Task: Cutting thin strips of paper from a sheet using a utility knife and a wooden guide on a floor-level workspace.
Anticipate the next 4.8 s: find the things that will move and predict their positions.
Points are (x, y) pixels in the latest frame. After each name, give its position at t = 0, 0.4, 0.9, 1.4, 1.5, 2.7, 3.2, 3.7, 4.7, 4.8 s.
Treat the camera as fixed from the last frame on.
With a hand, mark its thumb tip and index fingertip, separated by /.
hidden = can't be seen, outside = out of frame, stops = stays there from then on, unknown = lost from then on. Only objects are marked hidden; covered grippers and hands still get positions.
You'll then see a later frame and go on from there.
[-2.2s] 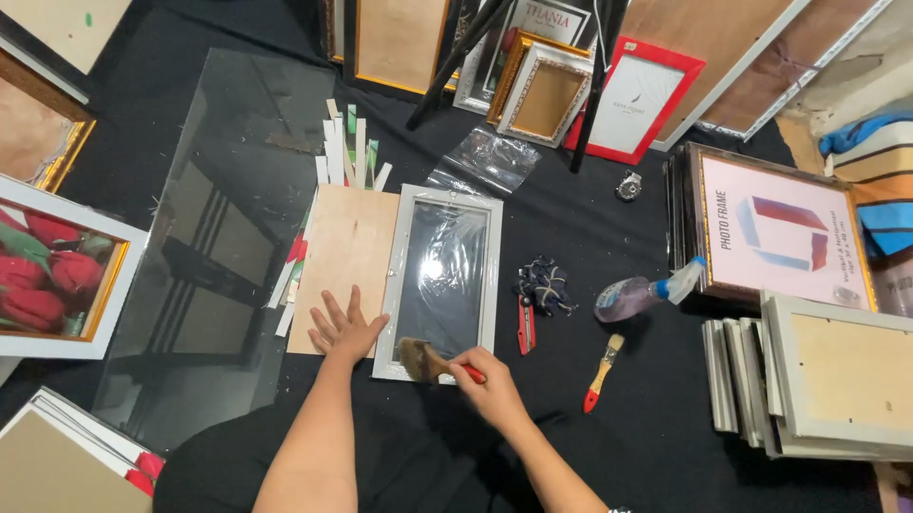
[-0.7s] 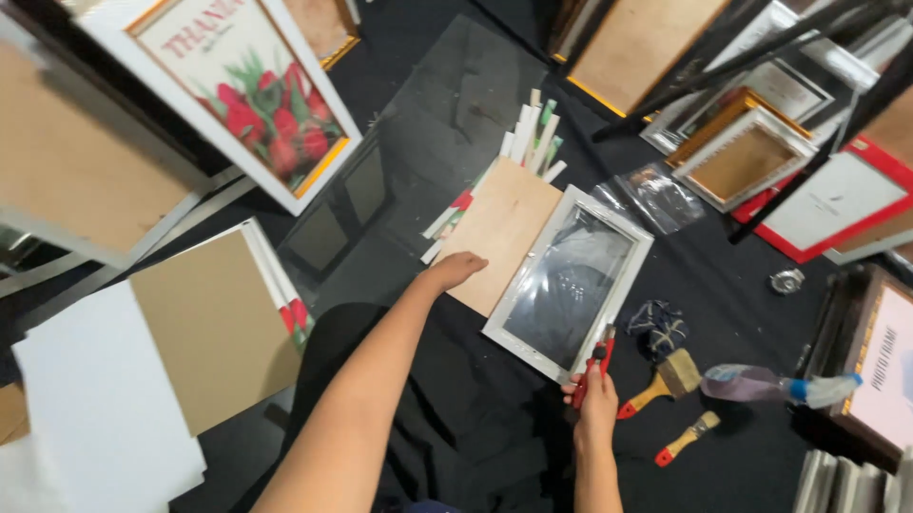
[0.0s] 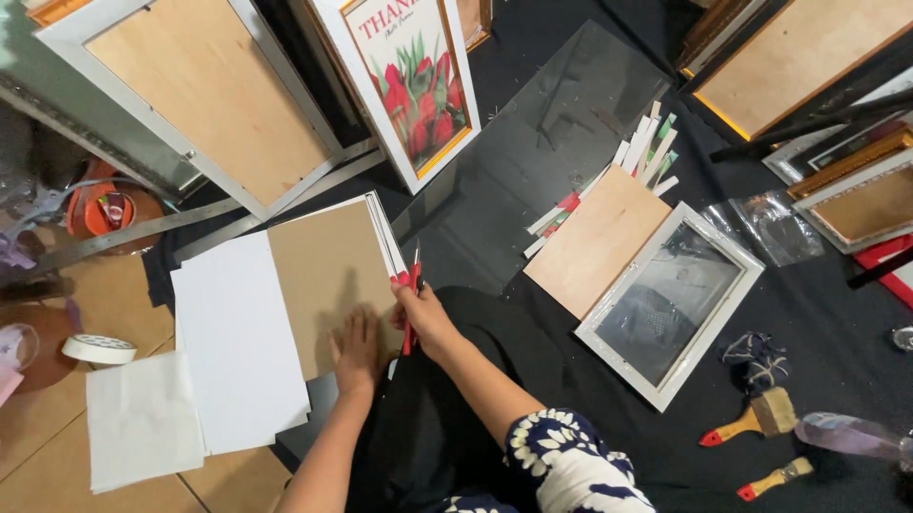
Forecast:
red utility knife: (412, 296) (417, 287) (398, 271) (467, 283) (481, 302) (585, 302) (587, 299) (614, 284) (640, 259) (626, 243)
rectangular plywood board: (598, 239) (598, 239) (598, 239) (598, 239) (598, 239) (598, 239) (602, 241) (584, 241) (603, 239) (596, 218)
tulip print sheet with brown back: (335, 285) (310, 281) (344, 271) (378, 316) (385, 337) (512, 256) (512, 252) stops
left hand: (389, 353)/(371, 316) (331, 312)/(335, 323) (383, 312)/(382, 308) (322, 360)/(321, 305) (345, 349)/(326, 308) (491, 289)/(510, 262) (493, 287)/(512, 260) (496, 287)/(512, 261) (494, 286)/(505, 260) (492, 287)/(504, 261)
right hand: (390, 284)/(397, 290) (399, 273)/(400, 267) (372, 280)/(386, 272) (444, 302)/(439, 266) (457, 317)/(442, 295) (584, 309)/(595, 284) (587, 315)/(586, 297) (596, 285)/(613, 285) (616, 265)/(618, 263) (605, 248)/(613, 242)

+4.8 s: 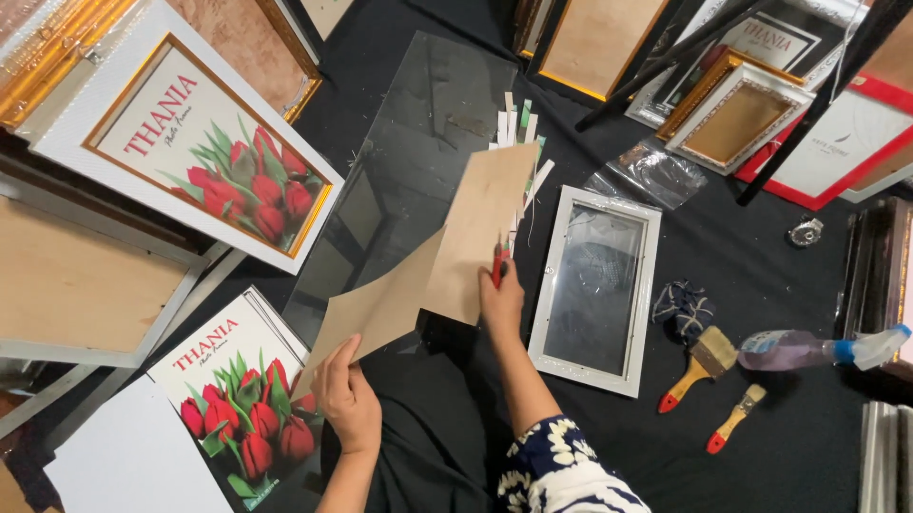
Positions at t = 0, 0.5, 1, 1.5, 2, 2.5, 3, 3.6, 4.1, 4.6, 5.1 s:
red utility knife: (498, 266) (521, 276) (548, 292) (499, 276) (439, 251) (426, 242) (430, 247) (435, 257) stops
rectangular plywood board: (482, 231) (501, 254) (523, 255) (456, 235) (400, 230) stops
tulip print sheet with brown back: (375, 309) (377, 305) (392, 227) (376, 225) (348, 215) (346, 211) (346, 211) (343, 220) stops
left hand: (355, 368)/(356, 338) (352, 362)/(356, 331) (352, 225)/(320, 207) (374, 274)/(359, 241) (360, 266)/(350, 246) (360, 269)/(351, 246) (359, 271)/(353, 247) (343, 281)/(341, 251) stops
right hand: (484, 272)/(494, 261) (509, 291)/(520, 284) (532, 295)/(539, 290) (481, 273)/(492, 266) (422, 254)/(433, 251) (413, 253)/(429, 231) (417, 260)/(433, 233) (421, 271)/(434, 249) stops

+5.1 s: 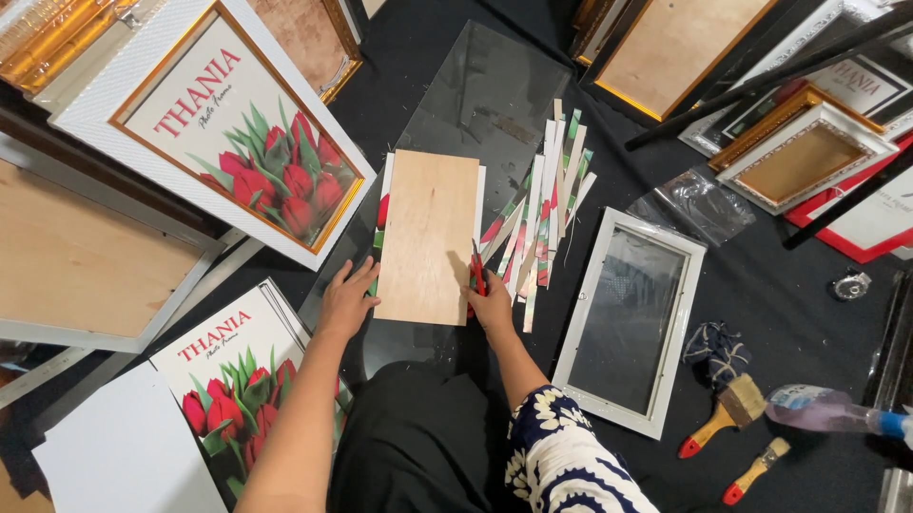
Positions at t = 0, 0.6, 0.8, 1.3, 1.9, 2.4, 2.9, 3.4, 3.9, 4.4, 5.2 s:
red utility knife: (476, 272) (476, 273) (476, 274) (475, 274) (476, 274) (475, 273) (475, 270) (475, 265) (489, 210) (486, 174) (476, 174)
left hand: (379, 298)/(378, 265) (379, 299)/(379, 265) (379, 299)/(378, 265) (378, 298)/(379, 265) (378, 297)/(379, 264) (377, 296)/(377, 265) (376, 296)/(374, 265) (420, 272)/(441, 214) (424, 263)/(439, 214) (429, 269)/(441, 214) (431, 272)/(439, 214)
right hand: (458, 290)/(475, 273) (459, 292)/(472, 278) (459, 293)/(470, 278) (459, 292)/(471, 280) (458, 293)/(470, 278) (464, 289)/(473, 278) (464, 287)/(470, 277) (464, 282)/(471, 273) (475, 213)/(481, 219) (481, 183)/(485, 191) (476, 182)/(480, 189)

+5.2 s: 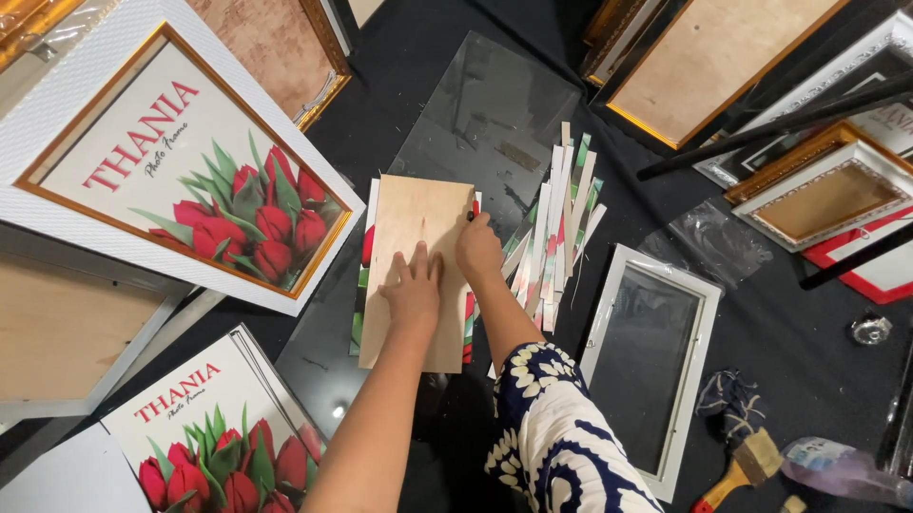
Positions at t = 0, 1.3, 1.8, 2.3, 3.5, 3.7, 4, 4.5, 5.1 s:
red utility knife: (472, 214) (463, 291) (466, 330) (492, 284) (472, 225) (469, 244) (466, 284) (465, 340) (479, 215)
right hand: (472, 223)/(476, 229) (461, 306)/(464, 315) (460, 360)/(464, 361) (477, 295)/(484, 307) (468, 236)/(474, 244) (464, 258)/(472, 265) (461, 300)/(465, 308) (461, 372)/(469, 375) (475, 223)/(478, 237)

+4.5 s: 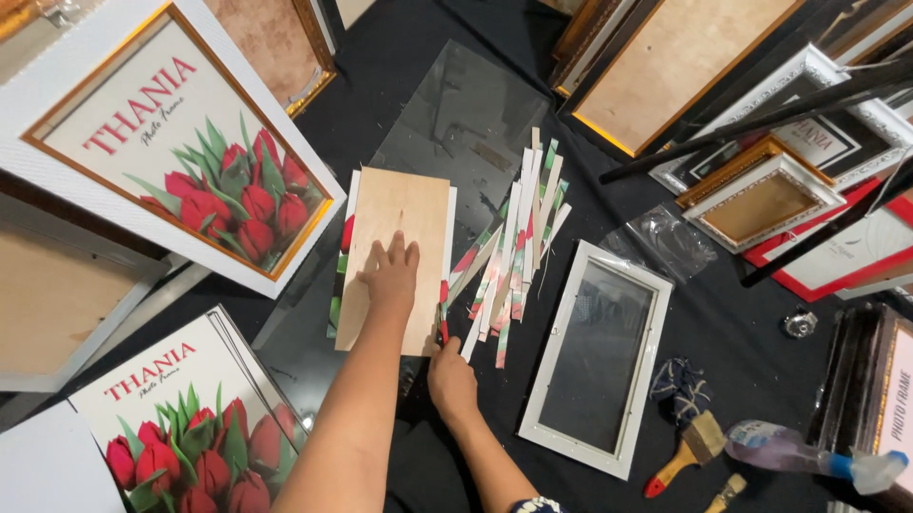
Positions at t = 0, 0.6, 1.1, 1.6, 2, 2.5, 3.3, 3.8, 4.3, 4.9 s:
red utility knife: (442, 321) (456, 203) (451, 217) (444, 275) (443, 305) (465, 233) (449, 232) (446, 297) (467, 257) (453, 200)
right hand: (438, 350)/(445, 355) (453, 210)/(456, 224) (447, 226)/(452, 237) (439, 288)/(444, 299) (437, 331)/(443, 337) (457, 243)/(463, 253) (444, 244)/(452, 254) (440, 319)/(446, 325) (457, 268)/(463, 279) (446, 214)/(452, 224)

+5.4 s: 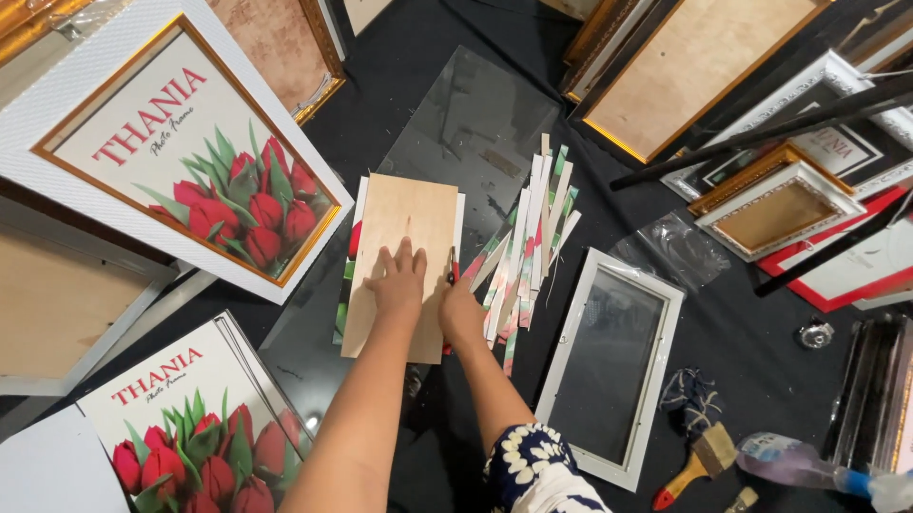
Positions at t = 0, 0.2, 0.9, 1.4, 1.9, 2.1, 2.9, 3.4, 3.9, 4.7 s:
red utility knife: (452, 271) (451, 303) (485, 241) (481, 236) (456, 210) (455, 217) (467, 236) (455, 210) (449, 290) (473, 249)
right hand: (448, 288)/(452, 296) (445, 322)/(451, 329) (451, 261)/(485, 260) (473, 253)/(482, 251) (456, 227)/(460, 231) (456, 232)/(459, 236) (461, 249)/(466, 258) (453, 228)/(456, 233) (446, 311)/(446, 315) (465, 271)/(477, 269)

